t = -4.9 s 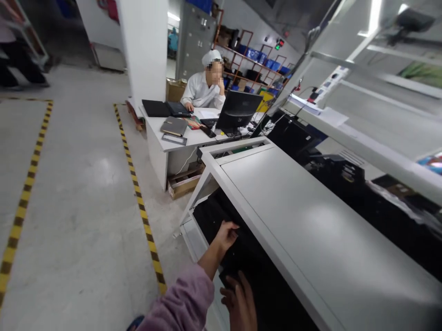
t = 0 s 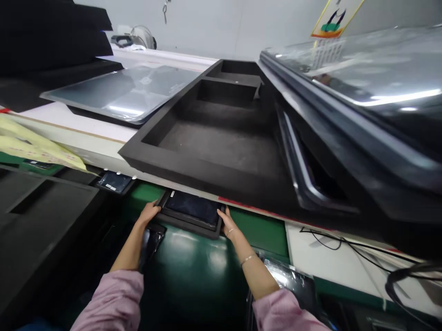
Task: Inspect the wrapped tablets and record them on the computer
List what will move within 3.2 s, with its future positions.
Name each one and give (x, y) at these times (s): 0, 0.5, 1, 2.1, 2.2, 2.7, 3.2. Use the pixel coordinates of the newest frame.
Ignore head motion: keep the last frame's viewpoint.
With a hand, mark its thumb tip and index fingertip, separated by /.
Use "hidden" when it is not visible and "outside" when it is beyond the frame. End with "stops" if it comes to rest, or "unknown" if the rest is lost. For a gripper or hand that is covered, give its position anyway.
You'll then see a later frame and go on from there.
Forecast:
black foam tray: (191, 208) (241, 214) (257, 228) (271, 222) (274, 223) (317, 315) (317, 315)
wrapped tablet: (193, 207) (193, 207) (193, 207) (269, 226) (278, 228) hidden hidden
left hand: (159, 208)/(162, 204) (204, 229)/(206, 226) (221, 235)/(219, 224) unknown

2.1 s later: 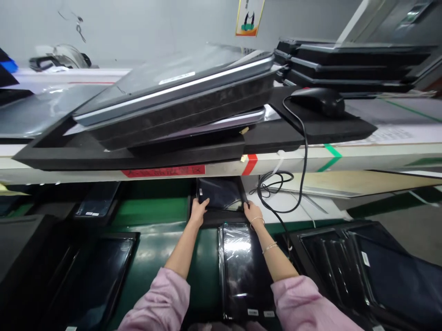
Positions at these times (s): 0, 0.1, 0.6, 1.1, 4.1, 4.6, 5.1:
black foam tray: (221, 191) (221, 190) (195, 217) (195, 217) (224, 201) (226, 196) (226, 196)
wrapped tablet: (213, 193) (219, 192) outside hidden hidden hidden outside
right hand: (245, 203)/(245, 201) (248, 201)/(249, 197) (256, 275)/(246, 253) (284, 324)/(270, 285) unknown

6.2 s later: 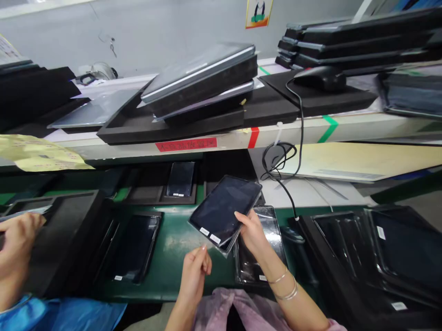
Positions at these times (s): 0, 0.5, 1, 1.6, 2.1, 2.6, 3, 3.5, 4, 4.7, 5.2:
black foam tray: (228, 169) (228, 169) (228, 169) (238, 160) (238, 159) (230, 162) (232, 176) (230, 177) (226, 175) stops
wrapped tablet: (225, 211) hidden hidden hidden hidden hidden hidden (224, 159) stops
wrapped tablet: (136, 246) (136, 246) (136, 246) (136, 246) (136, 246) (136, 246) (136, 246) (136, 246) (133, 237) (180, 250) (190, 251)
left hand: (206, 243)/(203, 267) (204, 237)/(205, 254) (217, 215)/(218, 208) (221, 166)/(215, 164) (220, 162)/(218, 157) (212, 157)/(209, 153) (223, 194)/(219, 191) (224, 207)/(221, 202) (136, 232)/(123, 236) (176, 245)/(171, 251) (175, 244)/(175, 249)

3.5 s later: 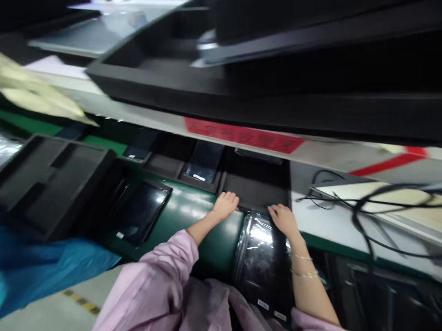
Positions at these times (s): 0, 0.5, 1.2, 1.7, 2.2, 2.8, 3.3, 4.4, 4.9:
wrapped tablet: (142, 212) (135, 212) (179, 246) (190, 282) (227, 309) (283, 289) (284, 291) (286, 303) (290, 299)
black barcode scanner: (308, 290) (308, 290) (308, 290) (308, 290) (308, 290) (307, 285) (295, 276) (296, 282) (307, 298)
left hand: (238, 209)/(236, 201) (140, 204)/(127, 202) (176, 231)/(171, 233) (175, 248)/(174, 248) (199, 259)/(204, 250) (257, 257)/(250, 251) (254, 258)/(246, 252) (257, 261)/(247, 254) (259, 260)/(250, 252)
right hand: (268, 206)/(267, 211) (267, 228)/(265, 219) (195, 256)/(204, 243) (231, 294)/(233, 271) outside/(255, 310) (312, 304)/(322, 291) (289, 285)/(298, 275) (290, 289)/(312, 280) unknown

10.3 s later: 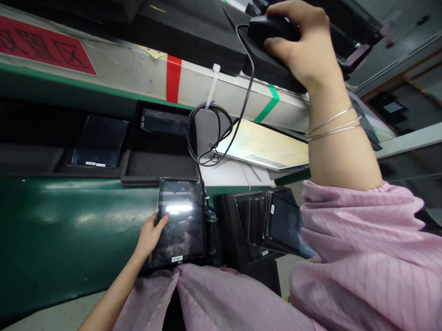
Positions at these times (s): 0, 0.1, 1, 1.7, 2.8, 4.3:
black wired mouse: (271, 29) (271, 30) (271, 30) (271, 30) (268, 29) (263, 26)
right hand: (271, 48)/(267, 11) (272, 48)/(267, 12) (269, 49)/(267, 11) (270, 47)/(266, 14) (264, 43)/(263, 14) (260, 44)/(259, 6)

